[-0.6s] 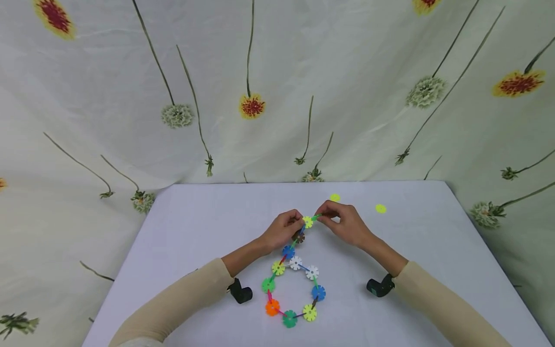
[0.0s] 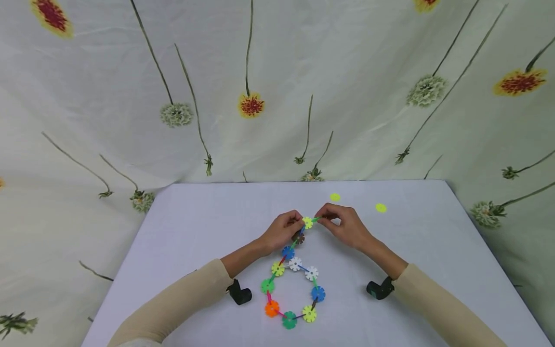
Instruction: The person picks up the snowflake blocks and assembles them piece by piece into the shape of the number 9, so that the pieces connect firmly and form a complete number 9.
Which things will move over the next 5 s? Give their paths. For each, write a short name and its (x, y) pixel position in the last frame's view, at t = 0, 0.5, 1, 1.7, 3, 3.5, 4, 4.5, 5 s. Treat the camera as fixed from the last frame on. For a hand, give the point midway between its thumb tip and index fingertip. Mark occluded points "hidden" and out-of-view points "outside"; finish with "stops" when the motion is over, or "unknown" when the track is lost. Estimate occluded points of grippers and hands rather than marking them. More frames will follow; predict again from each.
yellow snowflake block: (335, 197) (335, 197) (335, 197) (335, 197) (322, 217) (317, 219) stops
right hand: (306, 220) (306, 220) (316, 208) (324, 197) (312, 213) (307, 214) (308, 217) (332, 210) (371, 207)

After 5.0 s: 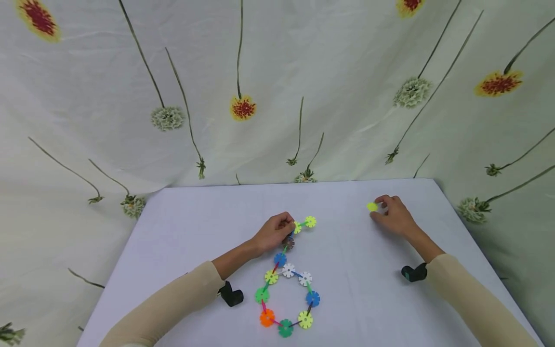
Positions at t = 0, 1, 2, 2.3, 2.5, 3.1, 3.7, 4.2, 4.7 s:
yellow snowflake block: (372, 207) (352, 208) (321, 219) (320, 219) (319, 219) (318, 222) (322, 220) (325, 224) hidden
left hand: (284, 226) (284, 224) (285, 227) (284, 228) (285, 228) (284, 227) (284, 227) (279, 242) (290, 233)
right hand: (362, 207) (343, 205) (311, 217) (310, 218) (310, 220) (308, 221) (309, 221) (314, 224) (297, 226)

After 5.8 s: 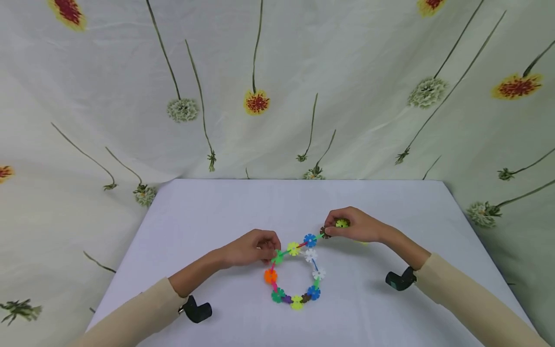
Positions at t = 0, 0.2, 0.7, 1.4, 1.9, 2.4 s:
multicolored snowflake block assembly: (302, 263) (298, 256) (299, 248) (308, 229) (323, 213) (322, 222)
green snowflake block: hidden (353, 244) (350, 251) (364, 254) (361, 256) (342, 275)
yellow snowflake block: hidden (354, 251) (350, 259) (361, 261) (356, 264) (336, 283)
yellow snowflake block: hidden (359, 258) (353, 266) (360, 270) (351, 274) (330, 291)
left hand: (267, 254) (267, 238) (275, 222) (275, 194) (277, 221) (276, 212)
right hand: (314, 232) (318, 235) (311, 235) (317, 227) (327, 212) (319, 227)

